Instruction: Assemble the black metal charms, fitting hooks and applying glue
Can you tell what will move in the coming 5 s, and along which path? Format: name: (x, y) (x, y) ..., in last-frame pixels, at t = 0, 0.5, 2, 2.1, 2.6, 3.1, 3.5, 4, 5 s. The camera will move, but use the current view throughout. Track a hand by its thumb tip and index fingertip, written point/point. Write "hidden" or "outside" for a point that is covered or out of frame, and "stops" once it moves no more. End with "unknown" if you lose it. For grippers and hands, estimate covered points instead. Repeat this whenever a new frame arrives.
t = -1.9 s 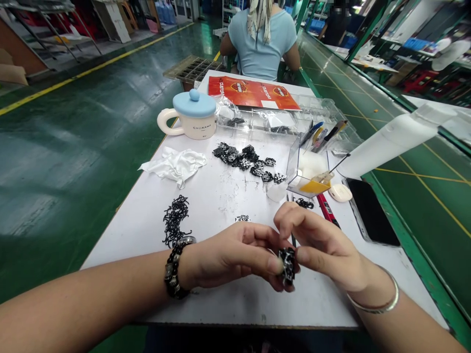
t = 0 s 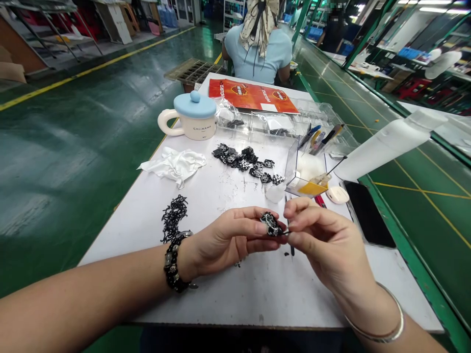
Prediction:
black metal charm: (270, 225) (271, 225) (281, 236) (277, 238) (275, 241) (273, 239) (274, 241) (269, 231) (266, 231)
small translucent glue bottle: (274, 191) (274, 191) (274, 191) (274, 191) (274, 191) (274, 191) (274, 191) (274, 191) (302, 192)
left hand: (273, 231)/(280, 220) (274, 231)/(277, 220) (267, 248)/(293, 221) (267, 245)/(293, 229) (263, 240)/(282, 236) (270, 247)/(279, 240) (280, 253)/(273, 241) (274, 234)/(263, 229) (268, 233)/(260, 228)
right hand: (285, 237)/(294, 231) (279, 236)/(285, 232) (285, 245)/(281, 230) (281, 247)/(279, 232) (278, 246)/(275, 235) (277, 245)/(277, 236) (277, 237)/(281, 241) (268, 238)/(272, 228) (298, 191)/(311, 197)

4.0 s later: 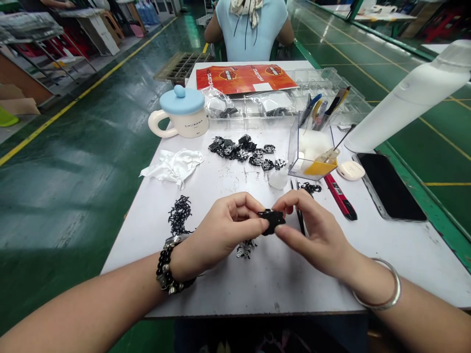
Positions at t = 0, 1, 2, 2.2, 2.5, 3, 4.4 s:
small translucent glue bottle: (278, 177) (304, 174) (351, 205) (353, 205) (380, 197) (354, 203) (275, 179)
thin black applicator stick: (341, 140) (341, 140) (341, 140) (341, 140) (341, 140) (341, 140) (427, 149)
right hand: (271, 228)/(275, 217) (299, 173)/(316, 178) (342, 209)/(353, 205) (344, 206)/(354, 203) (384, 200)/(371, 199) (350, 205)/(349, 206) (392, 169)/outside

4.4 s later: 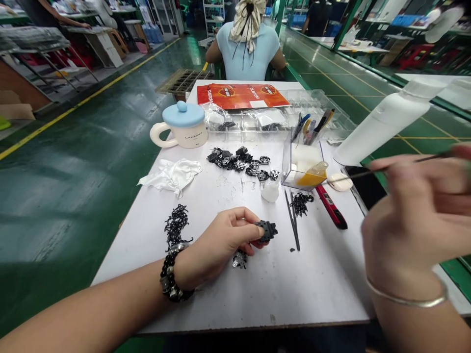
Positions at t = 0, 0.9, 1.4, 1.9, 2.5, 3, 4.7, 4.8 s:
thin black applicator stick: (386, 169) (306, 209) (365, 179) (420, 150) (304, 211) (304, 211) (373, 164) (365, 163)
right hand: (367, 183)/(439, 168) (313, 205)/(343, 188) unknown

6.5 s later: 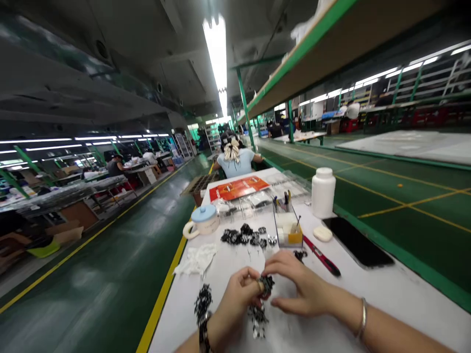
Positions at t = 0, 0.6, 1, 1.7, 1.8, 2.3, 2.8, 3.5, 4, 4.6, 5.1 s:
black metal charm: (266, 286) (271, 284) (274, 285) (272, 281) (272, 283) (271, 290) (274, 290) (279, 294) (277, 292) stops
thin black applicator stick: (297, 225) (297, 225) (297, 225) (297, 225) (297, 225) (297, 225) (297, 225) (300, 221) (286, 260) (288, 259) (290, 257)
left hand: (267, 286)/(260, 281) (272, 283)/(266, 282) (274, 286)/(268, 283) (271, 287)/(268, 279) (269, 289)/(269, 280) (266, 299)/(273, 282) (267, 297)/(277, 286) (271, 302)/(280, 291) (270, 298)/(280, 288) stops
right hand: (275, 303)/(265, 279) (275, 295)/(268, 279) (278, 294)/(271, 280) (279, 289)/(272, 279) (279, 289)/(272, 279) (280, 290)/(272, 284) (283, 294)/(276, 293) (303, 216)/(300, 213) (289, 253)/(297, 246) (291, 253)/(300, 246) (294, 249)/(302, 242)

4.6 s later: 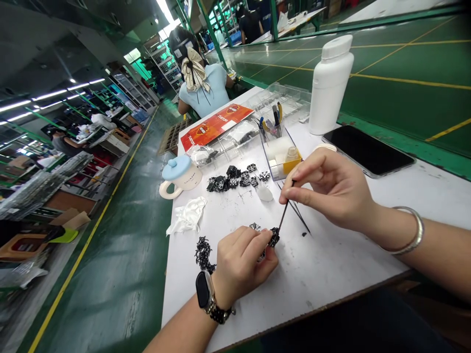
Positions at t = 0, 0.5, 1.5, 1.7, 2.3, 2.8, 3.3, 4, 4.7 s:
thin black applicator stick: (286, 208) (289, 205) (316, 126) (318, 125) (312, 141) (313, 133) (314, 132) (304, 120) (296, 121)
left hand: (265, 245)/(276, 234) (265, 244)/(277, 234) (265, 245)/(276, 235) (266, 245)/(276, 235) (266, 246)/(275, 237) (266, 246)/(276, 238) (265, 246)/(275, 238) (262, 249)/(272, 241) (263, 252)/(273, 245)
right hand: (288, 194)/(302, 181) (293, 189)/(307, 175) (320, 136)/(332, 108) (315, 139)/(318, 111) (307, 145)/(307, 148) (326, 135)/(317, 131) (310, 142)/(313, 133) (292, 136)/(295, 129) (299, 108)/(301, 111)

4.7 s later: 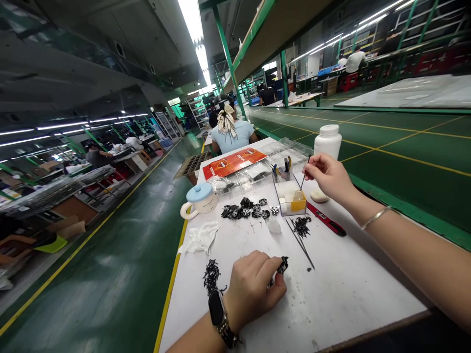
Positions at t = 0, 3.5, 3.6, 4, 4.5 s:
black metal charm: (282, 266) hidden hidden (302, 277) hidden
thin black applicator stick: (304, 175) (299, 187) stops
right hand: (306, 164)/(307, 166) (259, 317)/(243, 293) (273, 273)/(262, 263) (312, 284)/(301, 272) outside

